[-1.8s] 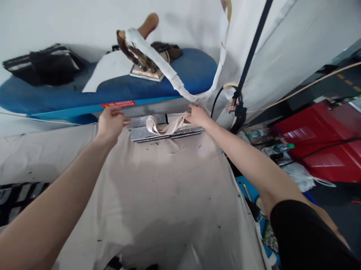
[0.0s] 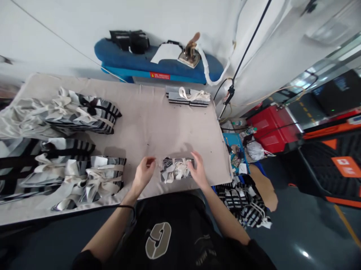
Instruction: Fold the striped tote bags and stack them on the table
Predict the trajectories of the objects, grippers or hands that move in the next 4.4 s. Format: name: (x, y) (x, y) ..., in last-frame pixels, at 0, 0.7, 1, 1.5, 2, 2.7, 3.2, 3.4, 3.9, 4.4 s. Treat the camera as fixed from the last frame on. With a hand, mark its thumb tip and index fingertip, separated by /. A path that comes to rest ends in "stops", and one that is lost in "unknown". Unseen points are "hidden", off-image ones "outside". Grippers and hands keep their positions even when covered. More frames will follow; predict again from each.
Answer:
cream fabric tie strip: hidden hidden hidden hidden (181, 162) (184, 162) (173, 141) stops
left hand: (159, 162)/(159, 160) (183, 163)/(182, 166) (186, 149)/(182, 159) (184, 166)/(182, 169) (193, 174)/(190, 174) (183, 175)/(180, 174) (163, 153)/(163, 150) (170, 169)/(172, 166) (165, 162)/(166, 162) (171, 171)/(170, 171)
right hand: (188, 162)/(190, 153) (189, 164)/(187, 158) (189, 166)/(187, 159) (188, 165)/(187, 158) (187, 164)/(186, 157) (189, 164)/(187, 157) (189, 163)/(188, 156) (180, 168)/(175, 161) (180, 166)/(179, 157) (179, 167)/(180, 156)

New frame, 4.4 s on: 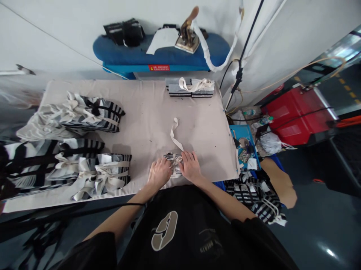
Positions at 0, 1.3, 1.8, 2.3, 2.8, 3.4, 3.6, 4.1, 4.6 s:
left hand: (170, 167)/(170, 167) (170, 166)/(172, 164) (171, 168)/(169, 169) (169, 168)/(167, 175) unknown

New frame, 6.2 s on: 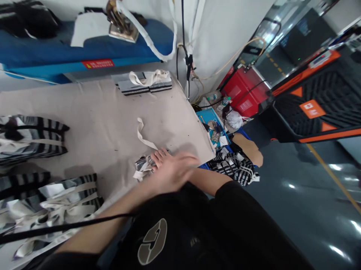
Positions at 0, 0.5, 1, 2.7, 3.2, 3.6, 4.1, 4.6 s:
cream fabric tie strip: hidden hidden hidden (140, 166) (141, 169) (123, 163) stops
left hand: (189, 171)/(199, 168) (205, 186)/(221, 181) (147, 168)/(151, 168) (130, 161)/(142, 160) (131, 162)/(131, 166) (100, 167)/(96, 172) (133, 172)/(134, 172) (132, 179)/(133, 178)

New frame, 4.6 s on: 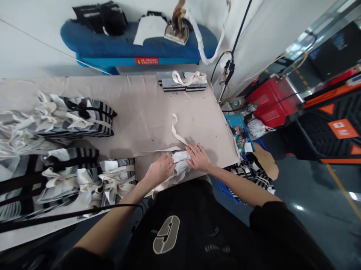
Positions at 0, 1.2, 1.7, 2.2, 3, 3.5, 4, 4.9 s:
bundle of black-and-grey striped fabric pieces: (180, 163) (180, 163) (180, 163) (189, 162) (188, 168) (188, 172) stops
small striped fabric stack with a white face: hidden (189, 157) (190, 156) (193, 153) (191, 148) (191, 149) stops
left hand: (173, 167)/(172, 167) (179, 165)/(184, 156) (177, 164)/(181, 153) (189, 150)/(189, 143) (194, 153)/(193, 147) (194, 153)/(195, 147) (193, 153)/(195, 148) (192, 154)/(195, 150)
right hand: (186, 160)/(185, 147) (201, 153)/(205, 148) (202, 152)/(202, 156) (200, 152)/(201, 151) (197, 155)/(197, 145) stops

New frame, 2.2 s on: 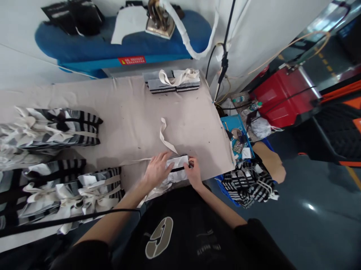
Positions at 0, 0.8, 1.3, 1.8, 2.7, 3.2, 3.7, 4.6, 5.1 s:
bundle of black-and-grey striped fabric pieces: (175, 173) (175, 180) (174, 183) stops
small striped fabric stack with a white face: (177, 166) (177, 158) (178, 159) (179, 159) (180, 159) (181, 159) (180, 160) (181, 160) (179, 162)
left hand: (171, 164)/(172, 155) (179, 164)/(180, 157) (180, 164)/(182, 156) (179, 165)/(182, 158) (177, 166)/(182, 160) (178, 166)/(182, 160) (177, 168)/(183, 160) (179, 167)/(186, 157) (173, 172)/(179, 158)
right hand: (185, 164)/(187, 162) (183, 166)/(186, 154) (183, 168)/(186, 154) (182, 168)/(186, 154) (181, 169)/(183, 156) (181, 171)/(184, 157) (182, 172)/(184, 157) (182, 172)/(183, 159) (181, 170)/(183, 160)

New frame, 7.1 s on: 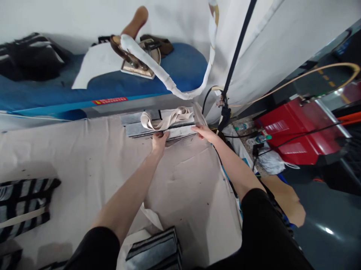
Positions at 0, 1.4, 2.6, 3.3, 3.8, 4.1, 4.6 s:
small grey-and-black striped fabric stack: hidden hidden (156, 247) (157, 252) (162, 201) (165, 190) (161, 190)
left hand: (168, 132)/(163, 134) (153, 130)/(154, 127) unknown
right hand: (190, 127)/(194, 132) (199, 180)/(196, 175) (163, 255)/(167, 229) (165, 260)/(165, 240) (173, 209)/(168, 197) (180, 194)/(173, 183) (173, 190)/(173, 180)

